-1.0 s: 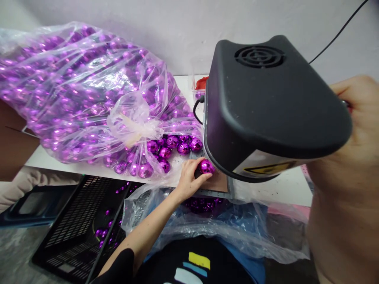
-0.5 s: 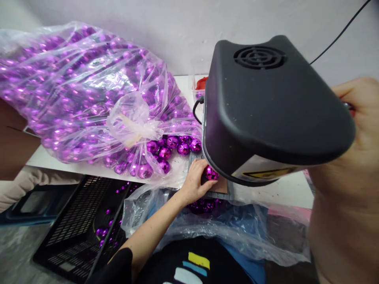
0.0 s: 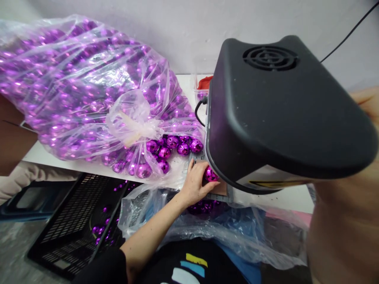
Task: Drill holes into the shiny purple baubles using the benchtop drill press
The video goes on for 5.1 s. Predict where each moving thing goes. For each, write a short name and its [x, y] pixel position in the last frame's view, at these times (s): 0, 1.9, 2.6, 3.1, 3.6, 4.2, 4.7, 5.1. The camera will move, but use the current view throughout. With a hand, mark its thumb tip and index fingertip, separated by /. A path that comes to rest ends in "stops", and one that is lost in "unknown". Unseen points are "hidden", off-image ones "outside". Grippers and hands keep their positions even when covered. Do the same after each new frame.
shiny purple bauble: [210, 174] [211, 174] [201, 210] hidden hidden hidden hidden hidden
shiny purple bauble: [197, 146] [197, 146] [197, 146] [197, 146] [185, 170] [197, 169] [209, 174] [212, 173]
red drill press feed handle: hidden [256, 196] hidden hidden [359, 122] stops
left hand: [219, 184]/[214, 165] [220, 183]/[214, 166] [195, 216]/[209, 196] [197, 155]/[195, 142] [177, 172]/[185, 164] [197, 168]/[197, 159] [214, 180]/[212, 167] [218, 181]/[213, 165]
right hand: [307, 114]/[303, 109] [243, 185]/[245, 186] unknown

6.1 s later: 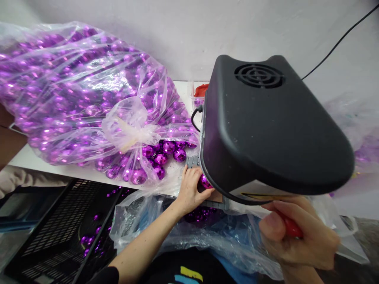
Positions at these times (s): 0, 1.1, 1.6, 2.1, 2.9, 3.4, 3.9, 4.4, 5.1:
shiny purple bauble: [206, 181] [207, 181] [198, 216] hidden hidden hidden hidden hidden hidden
shiny purple bauble: [169, 148] [169, 148] [169, 148] [167, 147] [194, 175] [203, 175] [208, 182] stops
red drill press feed handle: [288, 225] [254, 208] hidden hidden [345, 132] [343, 134] [345, 134] hidden hidden
left hand: [216, 188]/[211, 176] [215, 189]/[210, 173] [193, 223]/[206, 203] [178, 158]/[188, 153] [195, 175]/[195, 167] [208, 180]/[203, 166] [211, 189]/[208, 174] [213, 188]/[212, 173] [214, 190]/[211, 173]
right hand: [266, 209]/[264, 205] [242, 194]/[246, 201] unknown

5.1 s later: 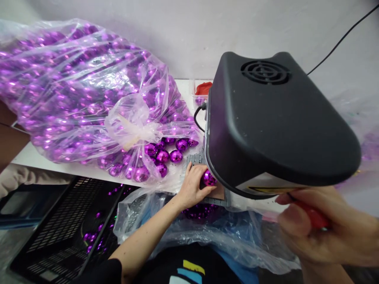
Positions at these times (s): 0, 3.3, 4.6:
shiny purple bauble: [182, 145] [195, 174] [209, 178]
left hand: [216, 188]/[213, 170] [192, 169]/[196, 164] [217, 186]/[214, 172]

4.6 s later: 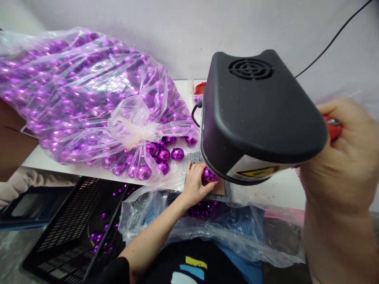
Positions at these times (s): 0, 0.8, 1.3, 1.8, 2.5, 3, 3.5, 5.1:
shiny purple bauble: [178, 154] [178, 154] [178, 154] [178, 154] [178, 154] [178, 154] [178, 154] [192, 171]
red drill press feed handle: [333, 128] [281, 211] [271, 208] [335, 175] hidden hidden hidden hidden
open clear plastic bag: [212, 226] [212, 226] [212, 226] [212, 226] [208, 227] [216, 263] [213, 255] [203, 231]
left hand: [217, 182]/[214, 168] [217, 182]/[214, 171] [215, 182]/[213, 172] [217, 181]/[212, 167] [193, 220]/[188, 195] [162, 267]/[149, 277] [182, 260]/[192, 240] [195, 172]/[196, 164]
right hand: [285, 120]/[286, 121] [263, 196]/[257, 194] [253, 192]/[252, 193] [294, 165]/[287, 167] [235, 248]/[225, 224] unknown

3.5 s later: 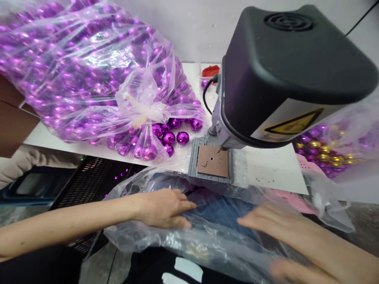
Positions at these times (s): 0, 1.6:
shiny purple bauble: [183, 138] [199, 152]
open clear plastic bag: [216, 225] [207, 206]
left hand: [187, 228]/[195, 213] [202, 152]/[201, 146]
right hand: [258, 253]/[236, 223] [245, 242]/[231, 227]

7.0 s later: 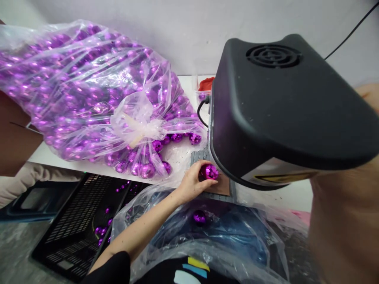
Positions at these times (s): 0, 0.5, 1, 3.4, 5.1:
shiny purple bauble: [211, 173] [208, 169] [204, 166] [214, 173] [197, 204]
shiny purple bauble: [195, 139] [195, 139] [195, 139] [195, 139] [195, 155]
left hand: [218, 182]/[212, 165] [220, 175]/[212, 161] [209, 168]/[206, 161] [223, 180]/[220, 168] [199, 155]/[198, 147]

